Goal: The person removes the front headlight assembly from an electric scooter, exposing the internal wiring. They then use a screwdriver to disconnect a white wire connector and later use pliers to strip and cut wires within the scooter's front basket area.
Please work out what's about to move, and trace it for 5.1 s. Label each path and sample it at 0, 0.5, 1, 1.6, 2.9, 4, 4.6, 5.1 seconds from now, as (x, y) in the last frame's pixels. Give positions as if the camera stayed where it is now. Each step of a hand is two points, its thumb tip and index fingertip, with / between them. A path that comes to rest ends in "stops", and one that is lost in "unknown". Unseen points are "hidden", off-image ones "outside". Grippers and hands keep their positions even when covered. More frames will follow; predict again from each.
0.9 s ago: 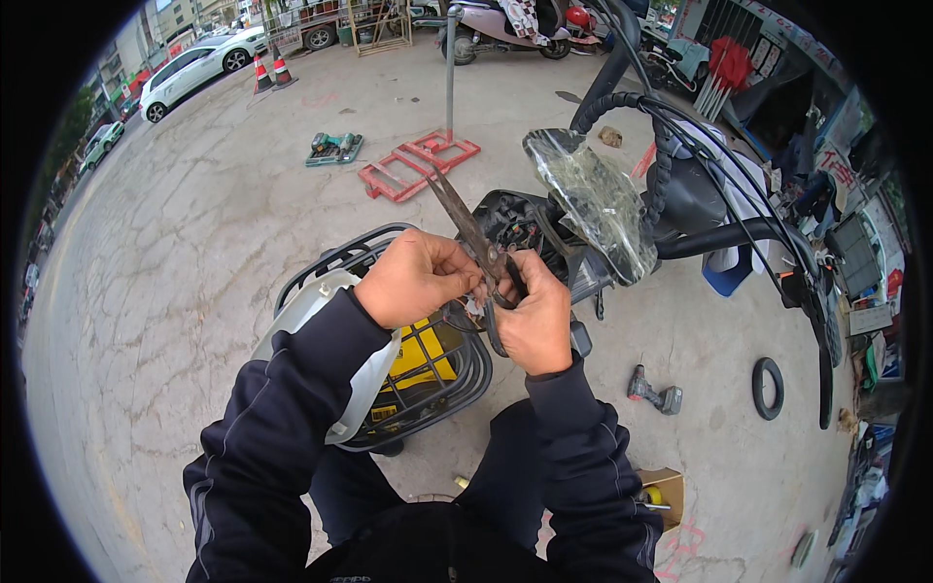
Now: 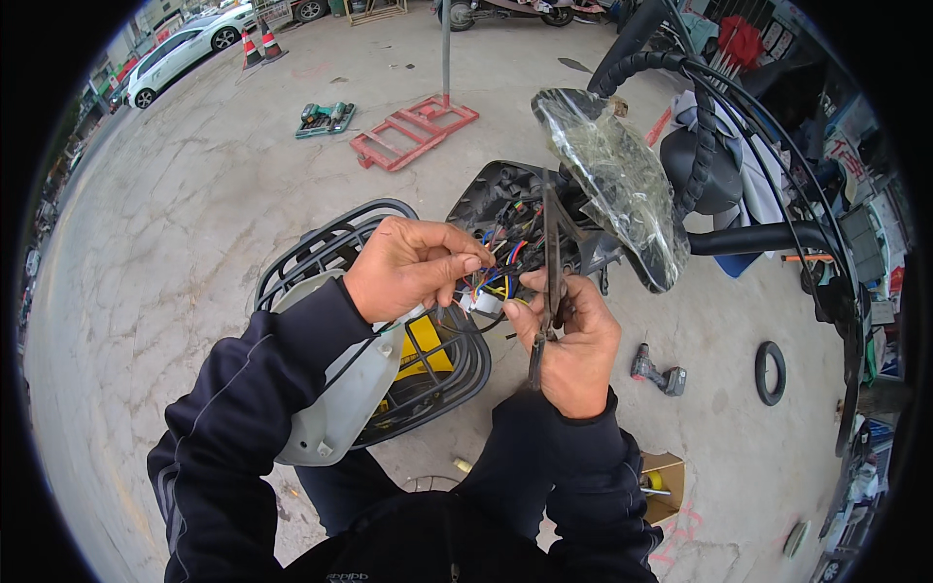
large metal scissors with black handles: (551, 291) (552, 327) (523, 314) (526, 307) (516, 309) (534, 321) (539, 326) (520, 309)
left hand: (474, 264)/(485, 264) (469, 261)/(477, 257) (471, 264)/(442, 245) (470, 262)/(433, 252) (483, 269)/(483, 267) (490, 266)/(489, 268) (485, 264)/(486, 267) (481, 257)/(481, 263)
right hand: (506, 307)/(532, 284) (530, 363)/(585, 338) (501, 355)/(561, 342) (503, 348)/(564, 337) (488, 350)/(548, 345) (517, 346)/(551, 369) (503, 368)/(552, 351) (485, 354)/(535, 339)

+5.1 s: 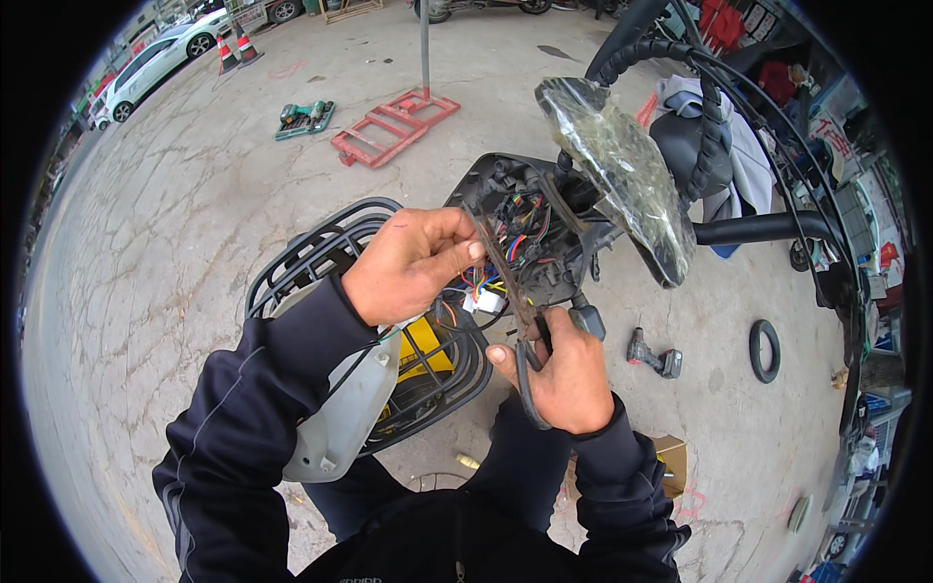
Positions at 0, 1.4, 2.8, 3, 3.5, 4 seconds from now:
large metal scissors with black handles: (520, 305) (616, 391) (523, 321) (520, 319) (515, 317) (509, 316)
left hand: (479, 253)/(478, 259) (464, 250)/(450, 250) (483, 270)/(479, 278) (481, 271)/(476, 279) (481, 277)/(480, 282) (477, 280)/(472, 279)
right hand: (488, 353)/(537, 334) (573, 422)/(633, 389) (492, 365)/(544, 353) (488, 366)/(539, 352) (484, 361)/(534, 347) (478, 361)/(534, 338)

